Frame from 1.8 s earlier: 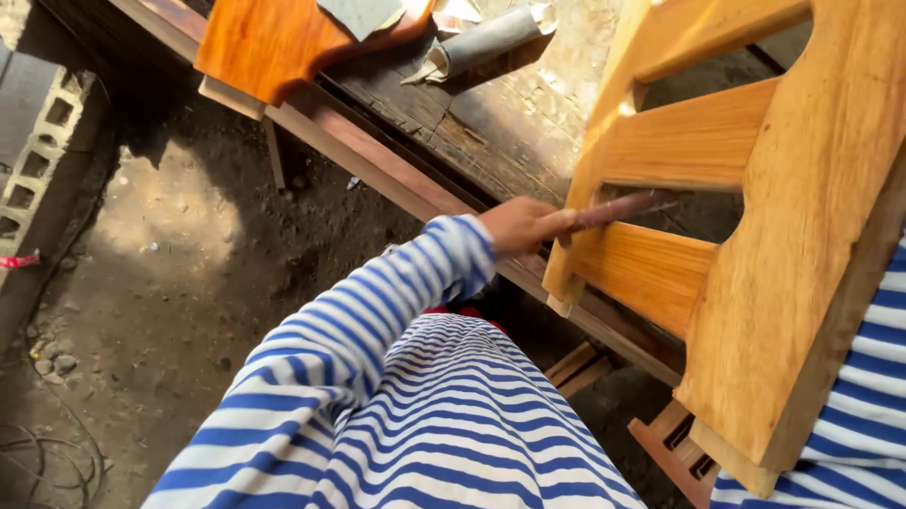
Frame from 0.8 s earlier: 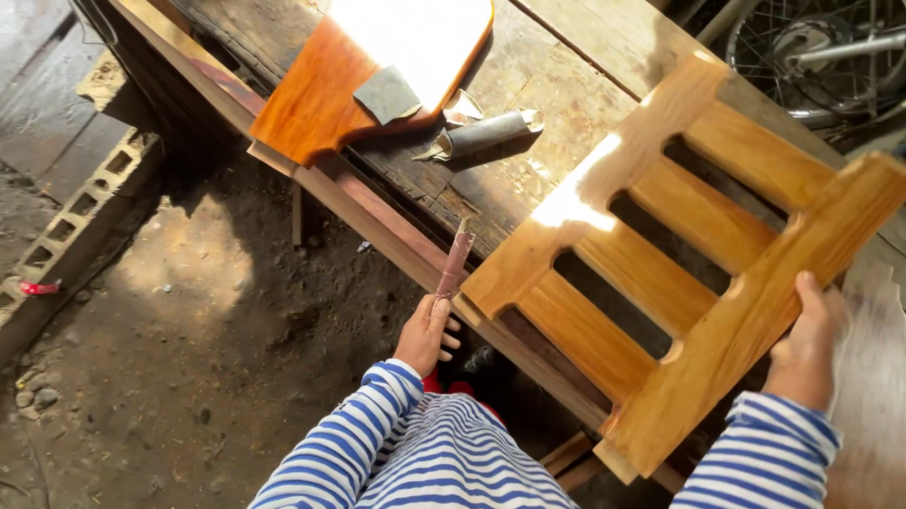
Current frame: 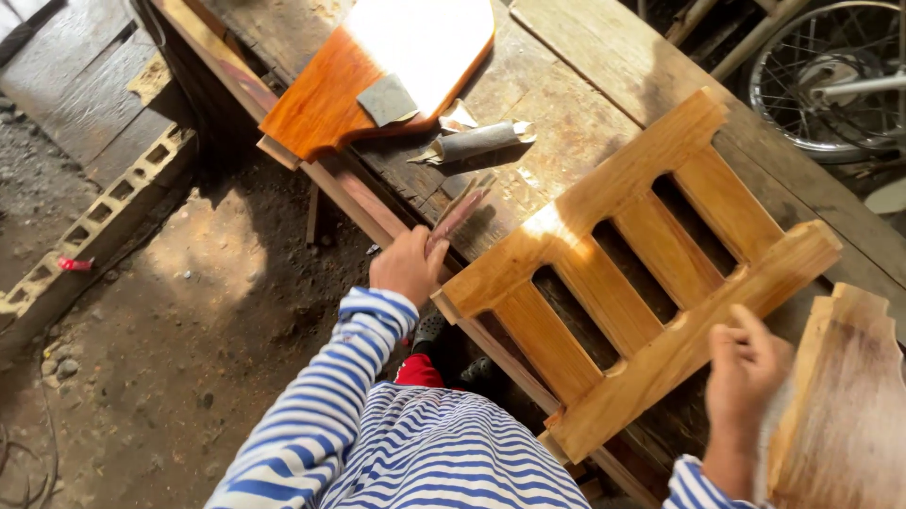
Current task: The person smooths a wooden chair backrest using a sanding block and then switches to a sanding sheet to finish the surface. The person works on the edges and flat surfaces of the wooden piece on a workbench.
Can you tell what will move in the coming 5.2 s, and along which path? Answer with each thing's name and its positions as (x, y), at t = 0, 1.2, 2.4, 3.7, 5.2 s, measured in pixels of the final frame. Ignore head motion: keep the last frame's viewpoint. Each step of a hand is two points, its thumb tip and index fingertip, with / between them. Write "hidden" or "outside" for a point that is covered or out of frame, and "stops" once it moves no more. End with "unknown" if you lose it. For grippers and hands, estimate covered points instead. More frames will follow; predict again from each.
slatted wooden chair backrest: (637, 271) (638, 265) (637, 273) (618, 297) (607, 293)
sanding stick wrapped in reddish sandpaper: (450, 222) (481, 152) (469, 158) stops
small gray sandpaper sheet: (386, 100) (386, 100) (394, 103) (554, 404) (488, 322)
left hand: (446, 243)/(429, 249) (452, 181)/(451, 157) (399, 130)/(386, 80) (539, 388)/(544, 395) (512, 334)/(508, 319)
right hand: (720, 332)/(737, 310) (535, 332)/(568, 312) (623, 365)/(653, 353) (575, 407)/(576, 395) (654, 325)/(668, 302)

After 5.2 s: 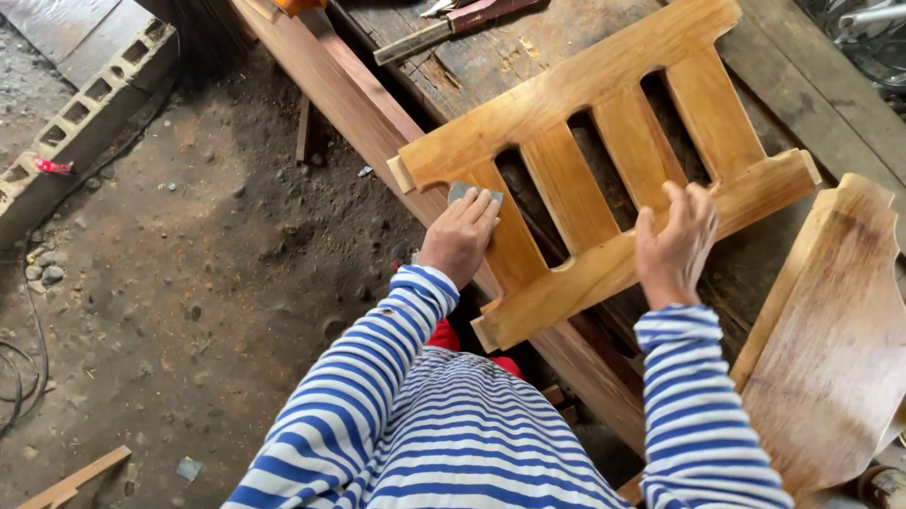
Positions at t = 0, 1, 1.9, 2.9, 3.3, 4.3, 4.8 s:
slatted wooden chair backrest: (602, 173) (588, 188) (594, 183) (593, 178) (597, 182) (595, 180) (610, 162)
small gray sandpaper sheet: (474, 201) (458, 199) (468, 230) (480, 267) (472, 248) (452, 197) (468, 152)
left hand: (498, 216)/(496, 199) (483, 214)/(479, 198) (491, 236)/(493, 220) (504, 280)/(503, 261) (492, 261)/(489, 241) (464, 216)/(457, 196) (476, 178)/(469, 147)
right hand: (647, 208)/(664, 185) (609, 219)/(665, 185) (609, 215)/(666, 183) (609, 211)/(664, 179) (610, 213)/(666, 181) (612, 210)/(662, 186) (625, 198)/(679, 179)

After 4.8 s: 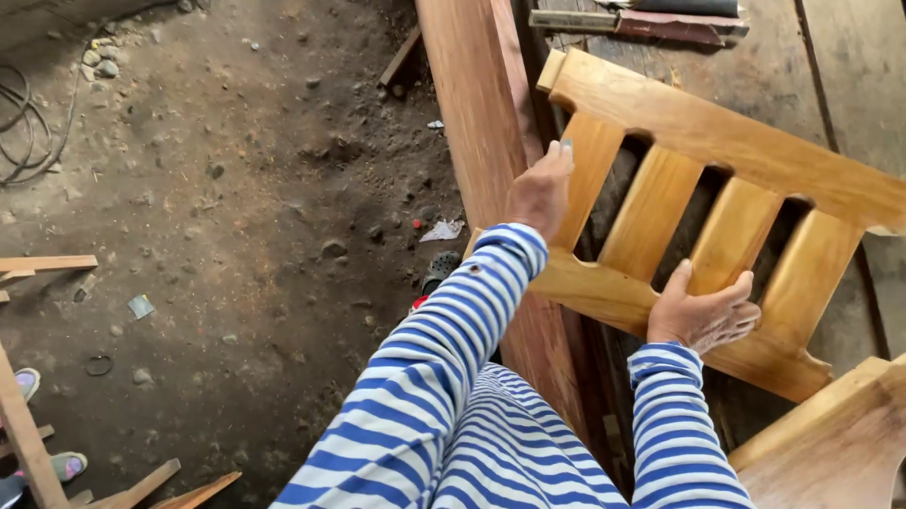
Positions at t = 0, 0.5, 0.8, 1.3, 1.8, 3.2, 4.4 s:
small gray sandpaper sheet: (563, 151) (565, 135) (531, 215) (542, 196) (584, 165) (549, 208) (543, 280)
left hand: (557, 180)/(567, 148) (569, 158)/(566, 138) (543, 226)/(549, 205) (551, 219)/(563, 200) (596, 195)/(607, 178) (557, 240)/(573, 221) (534, 253)/(541, 253)
right hand: (687, 270)/(750, 279) (671, 279)/(750, 275) (673, 277)/(754, 275) (673, 281)/(756, 277) (675, 277)/(758, 276) (675, 278)/(758, 277) (589, 281)/(597, 260)

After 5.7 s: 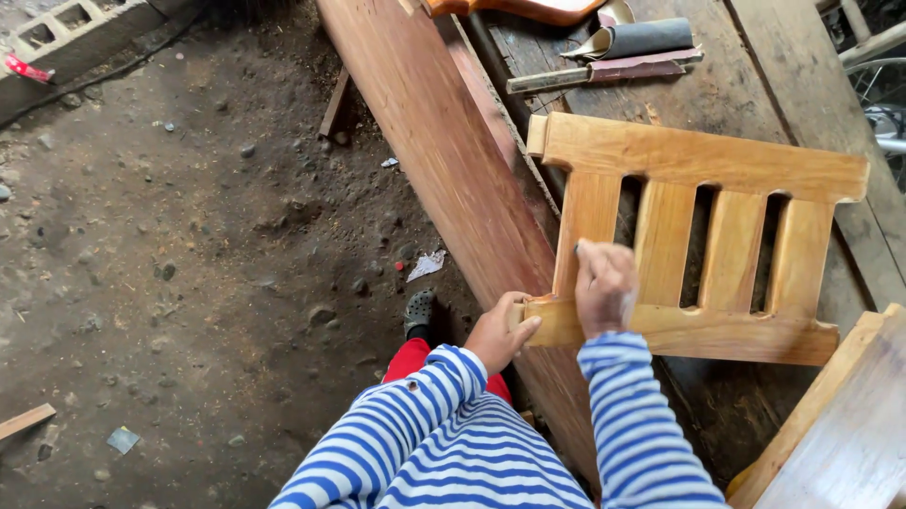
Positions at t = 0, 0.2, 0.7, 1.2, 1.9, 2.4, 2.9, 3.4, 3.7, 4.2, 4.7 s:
small gray sandpaper sheet: (582, 250) (589, 210) (593, 258) hidden hidden hidden hidden hidden hidden hidden hidden
left hand: (540, 320)/(531, 298) (538, 324)/(529, 310) (538, 319)/(527, 307) (539, 315)/(531, 301) stops
right hand: (582, 244)/(582, 244) (588, 209)/(591, 208) (579, 249)/(589, 236) (554, 223)/(584, 233) (577, 153)/(597, 187) (564, 221)/(580, 254) (575, 170)/(588, 205) (582, 96)/(602, 133) (562, 209)/(573, 249) (596, 80)/(609, 118) (555, 217)/(566, 251)

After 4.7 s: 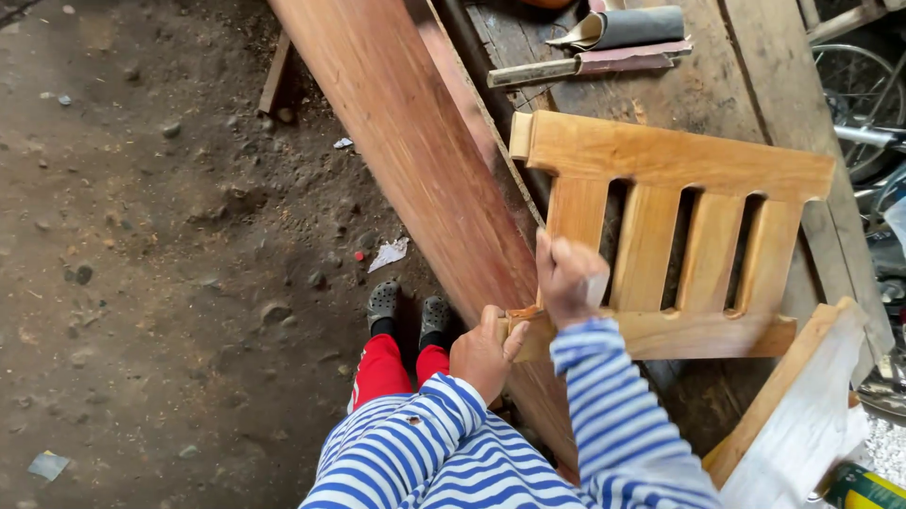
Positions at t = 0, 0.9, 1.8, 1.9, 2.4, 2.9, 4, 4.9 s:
small gray sandpaper sheet: hidden hidden hidden hidden (623, 319) (619, 363) (634, 401) hidden
left hand: (526, 327)/(503, 324) (525, 325)/(501, 321) (525, 327)/(502, 322) (525, 325)/(501, 320) (544, 315)/(526, 288) (604, 352)/(584, 347) (627, 399)/(618, 387) (670, 182)/(696, 142)
right hand: (541, 231)/(552, 267) (551, 193)/(566, 237) (573, 139)/(575, 181) (591, 94)/(595, 139) (704, 229)/(661, 255) (704, 297)/(650, 282) (672, 363)/(659, 360) (608, 294)/(602, 329)

